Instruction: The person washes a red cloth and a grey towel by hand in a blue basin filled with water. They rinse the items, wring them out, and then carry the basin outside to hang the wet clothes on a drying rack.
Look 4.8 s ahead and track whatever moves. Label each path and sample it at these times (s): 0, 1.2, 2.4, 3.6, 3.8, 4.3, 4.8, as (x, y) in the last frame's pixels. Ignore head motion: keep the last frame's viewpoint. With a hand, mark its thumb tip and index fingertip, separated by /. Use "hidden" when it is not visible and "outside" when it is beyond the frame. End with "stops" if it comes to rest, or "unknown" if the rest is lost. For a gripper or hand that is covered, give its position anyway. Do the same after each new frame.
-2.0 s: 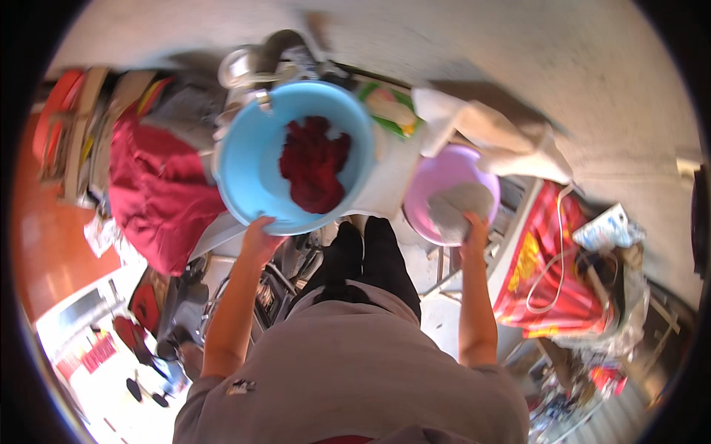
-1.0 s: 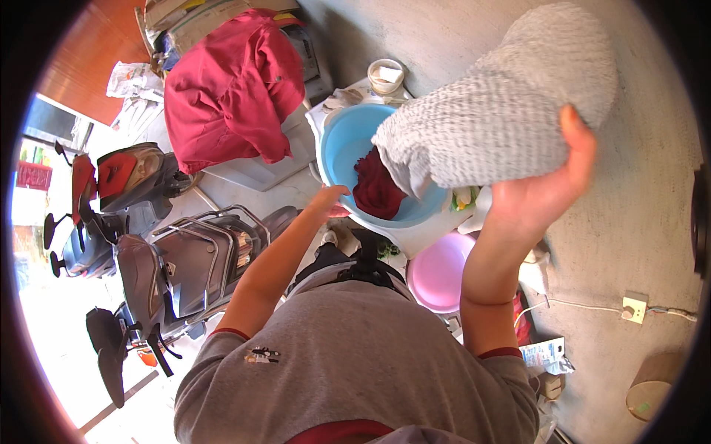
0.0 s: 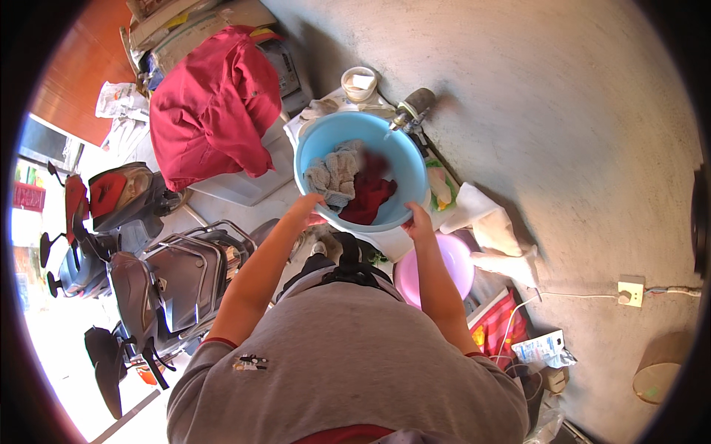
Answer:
blue plastic basin: (361, 172) (368, 176) (350, 190) (351, 188) (348, 190) (354, 187) (351, 184)
left hand: (323, 201)/(323, 203) (316, 167)/(314, 161) (290, 166)/(282, 153) (290, 163)/(283, 154) (283, 159)/(271, 151) (307, 276)/(310, 284) (314, 289)/(320, 285)
right hand: (408, 202)/(406, 203) (421, 199)/(432, 197) (409, 212)/(422, 209) stops

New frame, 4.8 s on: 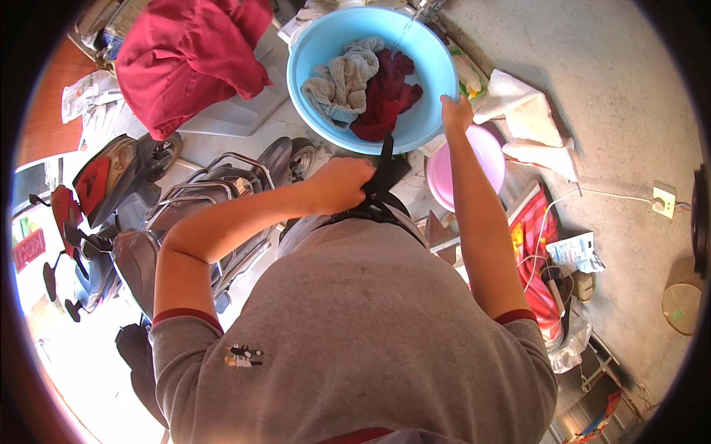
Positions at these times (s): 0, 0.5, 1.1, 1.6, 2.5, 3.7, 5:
left hand: (361, 194)/(367, 189) (373, 198)/(376, 196) (355, 199)/(355, 192) (375, 201)/(363, 206) (346, 222)/(347, 218) (313, 44)/(292, 44) (312, 46)/(292, 45)

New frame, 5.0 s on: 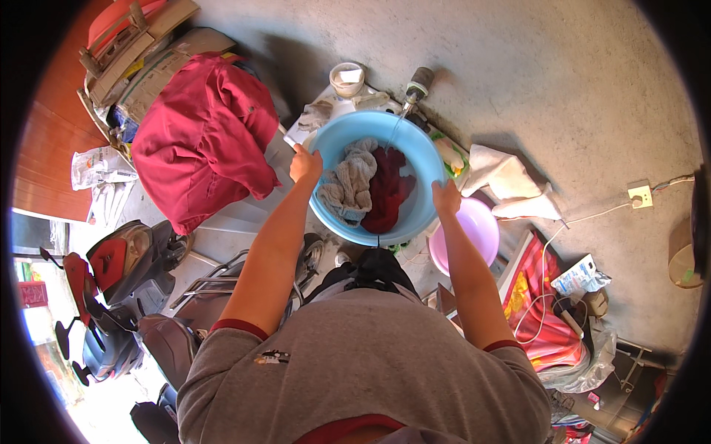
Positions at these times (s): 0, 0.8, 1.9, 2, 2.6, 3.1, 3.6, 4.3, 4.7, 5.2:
grey towel: (348, 181) (348, 181) (355, 186) (350, 186) (360, 195) (369, 160) (336, 184) (336, 184) (336, 184) (343, 178)
dark red cloth: (388, 189) (388, 189) (398, 178) (393, 186) (402, 172) (399, 175) (396, 178) (370, 195) (395, 183) (398, 178)
right hand: (436, 183)/(446, 183) (392, 177)/(406, 155) (381, 202)/(380, 189) (373, 211)/(373, 193) (346, 180)/(348, 166) (398, 162)/(405, 160) (362, 200)/(371, 178) (367, 167)/(373, 158) (402, 205)/(404, 193) (355, 199)/(358, 182)

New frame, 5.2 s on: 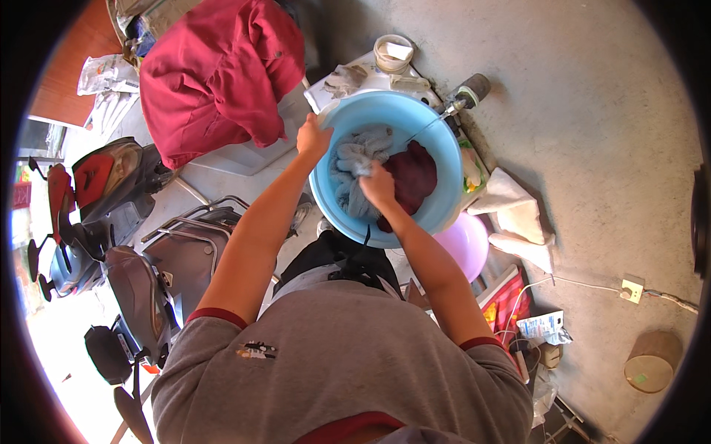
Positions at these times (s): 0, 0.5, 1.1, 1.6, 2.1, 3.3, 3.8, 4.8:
grey towel: (358, 166) (378, 174) (355, 171) (362, 171) (363, 166) (363, 164) (363, 168) (367, 172)
right hand: (360, 183)/(369, 165) (419, 169)/(424, 162) (348, 159)/(355, 142) (380, 158)/(385, 145) (361, 177)/(376, 161) (390, 147)/(399, 149) (356, 175)/(366, 155) (446, 185)/(458, 187)

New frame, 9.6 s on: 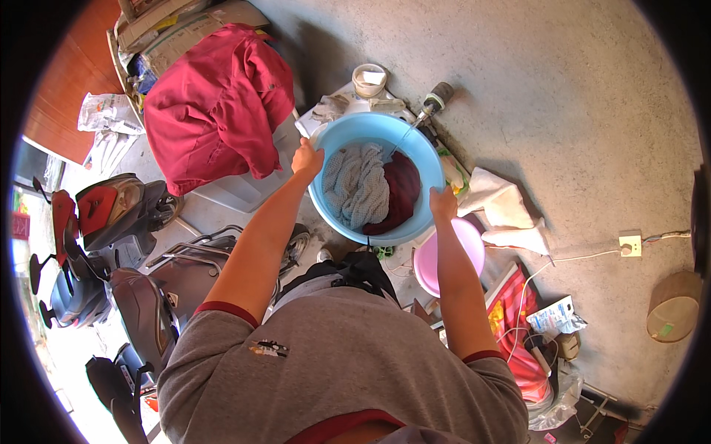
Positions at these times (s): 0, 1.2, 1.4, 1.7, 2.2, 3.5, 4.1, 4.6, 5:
right hand: (433, 189)/(443, 191) (434, 189)/(443, 191) (434, 189)/(443, 192) (432, 188)/(443, 189) (434, 185)/(446, 185) (443, 181)/(454, 180) (433, 187)/(446, 184) (435, 187)/(444, 191) unknown

